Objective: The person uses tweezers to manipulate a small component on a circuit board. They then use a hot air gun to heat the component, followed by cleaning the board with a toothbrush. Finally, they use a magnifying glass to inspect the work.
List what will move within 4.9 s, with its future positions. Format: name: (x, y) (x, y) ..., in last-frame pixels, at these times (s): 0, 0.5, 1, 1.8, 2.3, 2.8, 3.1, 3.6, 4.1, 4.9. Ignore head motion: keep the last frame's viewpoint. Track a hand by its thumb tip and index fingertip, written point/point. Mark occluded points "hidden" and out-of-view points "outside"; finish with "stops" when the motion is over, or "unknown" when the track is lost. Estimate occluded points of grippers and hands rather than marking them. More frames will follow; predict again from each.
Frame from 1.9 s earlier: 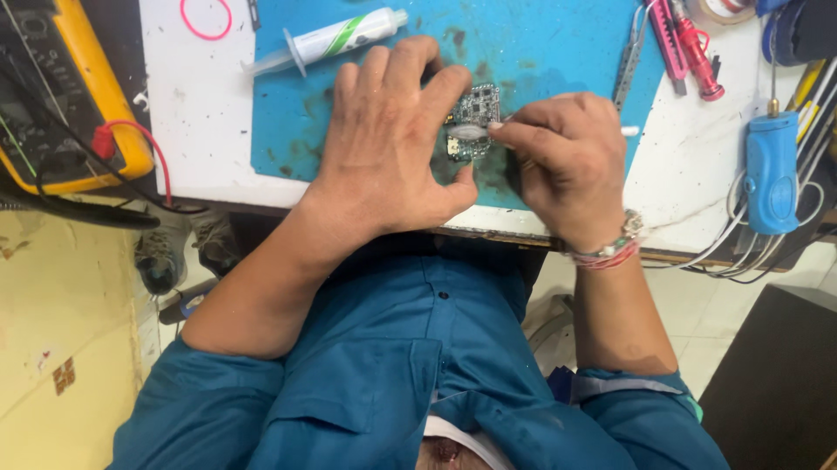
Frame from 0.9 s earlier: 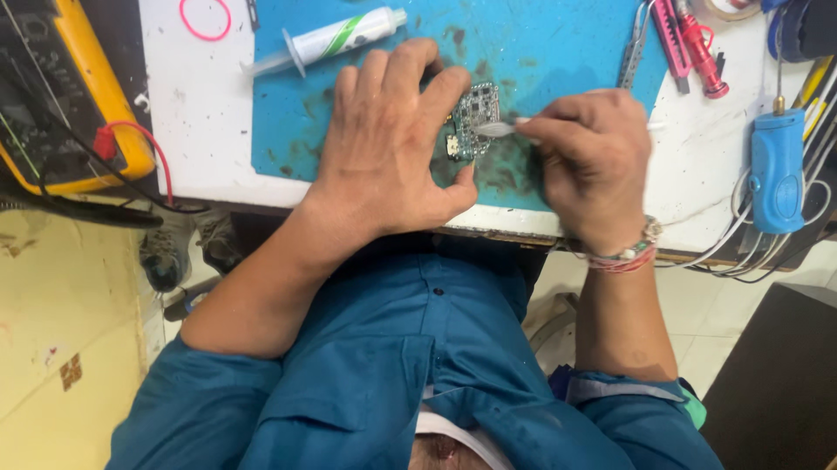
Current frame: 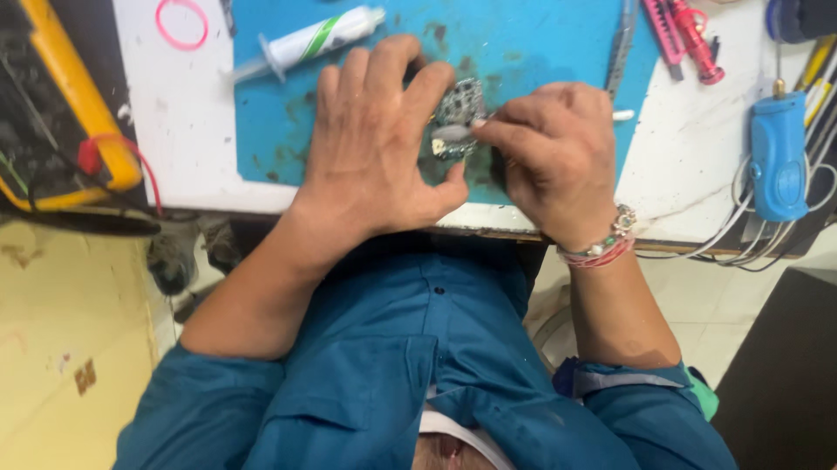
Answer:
small green circuit board: (456, 117) (476, 108) (486, 82) (480, 80) (472, 76) (478, 72) (474, 69) (476, 70) (474, 75) (464, 77)
white toothbrush: (463, 131) (474, 124) (507, 89) (515, 71) (474, 103) (508, 64) (498, 71) (514, 61) (513, 64) (485, 85)
plastic syringe with green-striped label: (314, 42) (314, 42) (314, 42) outside outside stops
left hand: (501, 153)/(496, 25) (484, 158)/(480, 49) (476, 145)/(472, 37) (476, 135)/(476, 37) (474, 138)/(469, 34) (474, 135)/(467, 31) (473, 133)/(466, 33) (473, 135)/(465, 32) (473, 137)/(465, 30) (468, 136)/(456, 31)
right hand: (525, 133)/(499, 125) (538, 127)/(515, 114) (557, 116)/(534, 88) (557, 102)/(537, 69) (541, 109)/(518, 80) (549, 98)/(526, 66) (550, 101)/(522, 69) (547, 98)/(521, 68) (544, 99)/(519, 71) (529, 130)/(508, 96)

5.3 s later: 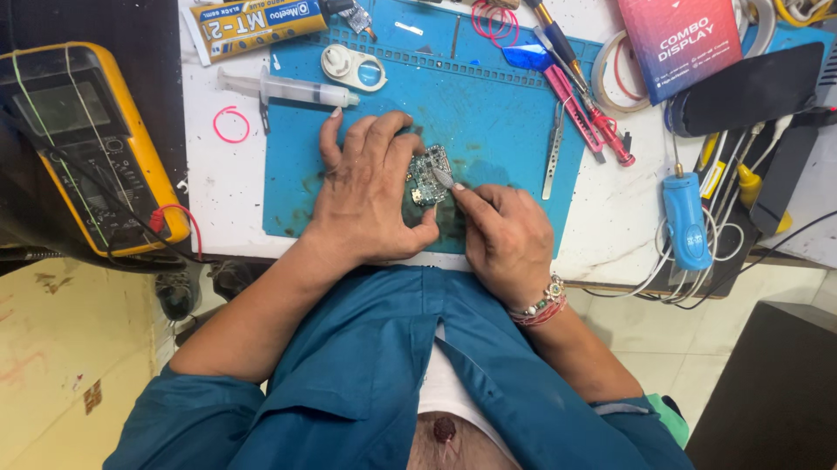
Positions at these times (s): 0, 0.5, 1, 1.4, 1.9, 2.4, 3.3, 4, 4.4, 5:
white toothbrush: (446, 180) (439, 181) (444, 190) (436, 176) (449, 196) (440, 167) (435, 169) (433, 172) (544, 165) (598, 184)
right hand: (471, 216)/(455, 191) (457, 214)/(445, 189) (455, 213)/(445, 190) (458, 209)/(448, 190) (458, 206)/(450, 187) (463, 213)/(453, 191) (458, 211)/(445, 188) (459, 218)/(444, 193) (551, 190)/(555, 175) (546, 171)/(567, 162)

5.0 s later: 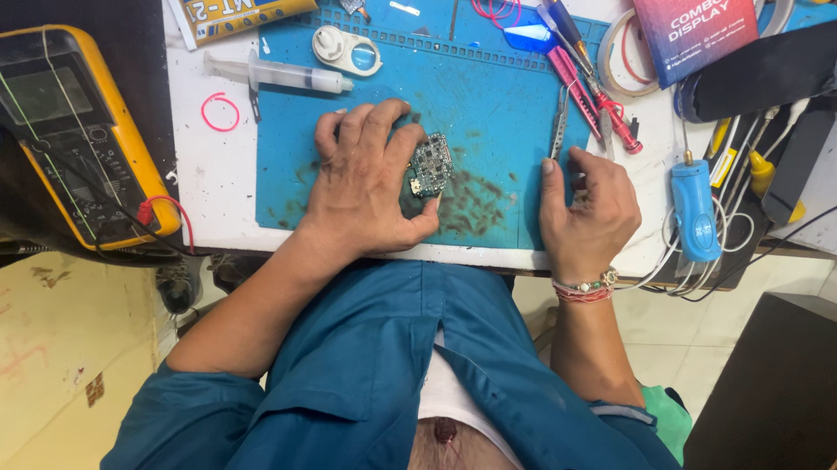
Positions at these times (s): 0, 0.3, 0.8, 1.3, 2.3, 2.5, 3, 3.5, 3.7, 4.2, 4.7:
curved metal tweezers: (558, 129) (558, 130) (568, 145) (566, 166) (501, 189) (494, 191) (470, 218) (469, 218) (469, 215) (470, 216) (488, 206)
right hand: (551, 162)/(572, 153) (555, 155)/(567, 153) (609, 144)/(617, 148) (540, 146)/(555, 139) (484, 184)/(489, 161) (485, 185)/(490, 164) (458, 215)/(466, 197) (457, 213)/(463, 196) (455, 214)/(462, 194) (455, 213)/(460, 194) (475, 203)/(483, 190)

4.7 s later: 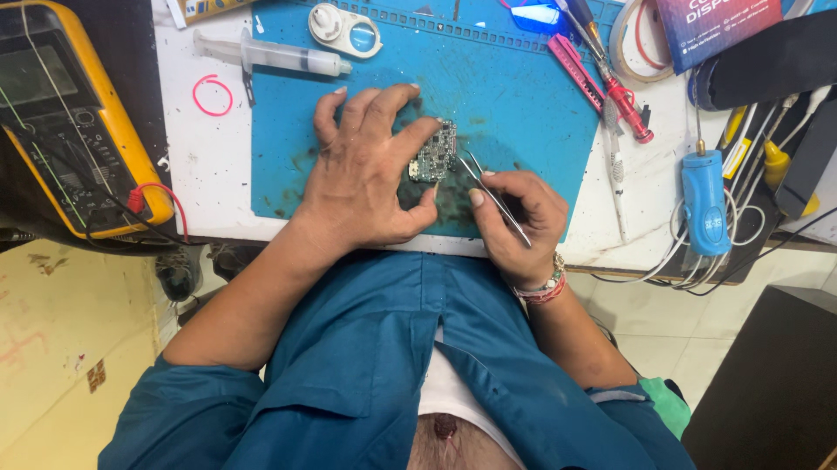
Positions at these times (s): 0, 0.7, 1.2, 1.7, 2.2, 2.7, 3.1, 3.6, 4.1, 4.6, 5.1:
curved metal tweezers: (496, 200) (498, 191) (503, 171) (503, 185) (503, 187) (503, 189) (527, 183) (521, 179) (514, 175) (509, 172) (507, 170)
white magnifying loupe: (344, 30) (357, 31) (349, 10) (447, 180) (449, 188) (446, 185) (425, 158) (433, 167) stops
left hand: (432, 197)/(431, 127) (361, 69)/(338, 5) (346, 54)/(330, 2) (440, 197)/(439, 162) (449, 209)/(451, 167) (445, 202)/(444, 160) (429, 180)/(417, 134) (436, 187)/(430, 146) (434, 188)/(425, 148) stops
right hand: (478, 193)/(487, 179) (485, 183)/(493, 166) (498, 180)/(498, 157) (476, 189)/(485, 173) (478, 189)/(485, 178) (483, 189)/(488, 175) (510, 176)/(520, 153) (502, 174)/(513, 164) (492, 171)/(502, 165) (486, 170)/(495, 164) (484, 168)/(493, 163)

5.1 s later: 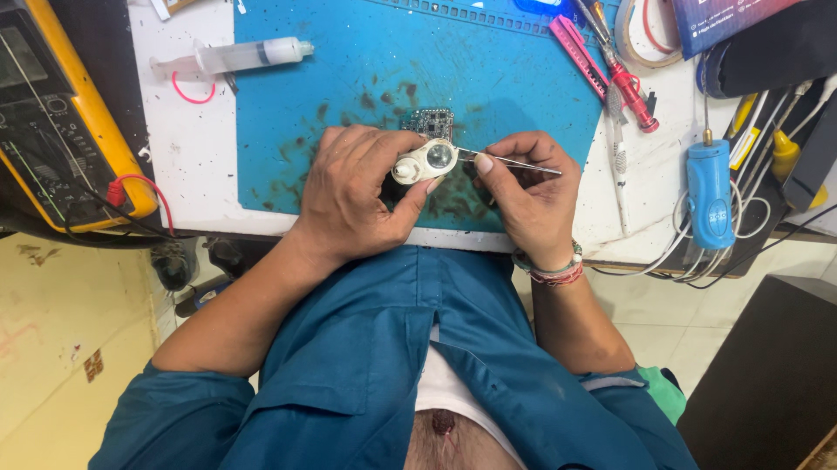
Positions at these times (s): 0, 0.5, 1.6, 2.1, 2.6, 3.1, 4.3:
white magnifying loupe: (424, 162) (424, 162) (422, 161) (423, 163) (423, 161) (362, 107) (372, 110)
left hand: (428, 183)/(418, 140) (429, 181)/(419, 142) (429, 182)/(417, 142) (429, 181)/(419, 143) (433, 180)/(420, 144) (380, 133)/(354, 83) (424, 177)/(400, 110)

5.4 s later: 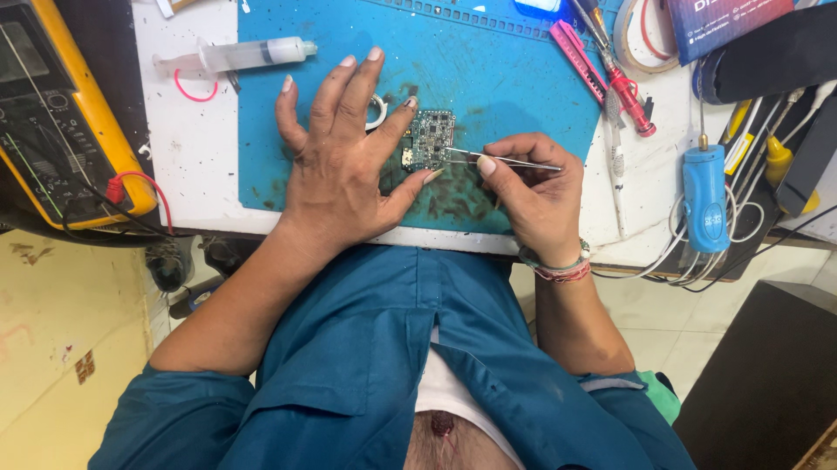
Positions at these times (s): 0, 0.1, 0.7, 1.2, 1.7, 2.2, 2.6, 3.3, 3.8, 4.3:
curved metal tweezers: (505, 161) (505, 161) (502, 161) (502, 160) (503, 160) (502, 160) (504, 159) (503, 195) (549, 161) (511, 165)
left hand: (427, 179)/(405, 115) (426, 179)/(405, 115) (423, 184)/(408, 114) (425, 184)/(407, 117) (424, 183)/(406, 116) (424, 184)/(408, 113) (423, 184)/(408, 110) (438, 201)/(438, 174) (443, 193)/(415, 162) (440, 182)/(401, 116)
right hand: (486, 163)/(491, 154) (485, 164)/(490, 153) (482, 164)/(489, 155) (483, 163)/(487, 154) (485, 163)/(490, 154) (484, 162)/(490, 155) (486, 161)/(490, 154) (483, 195)/(487, 185) (538, 168)/(538, 154) (492, 156)/(504, 141)

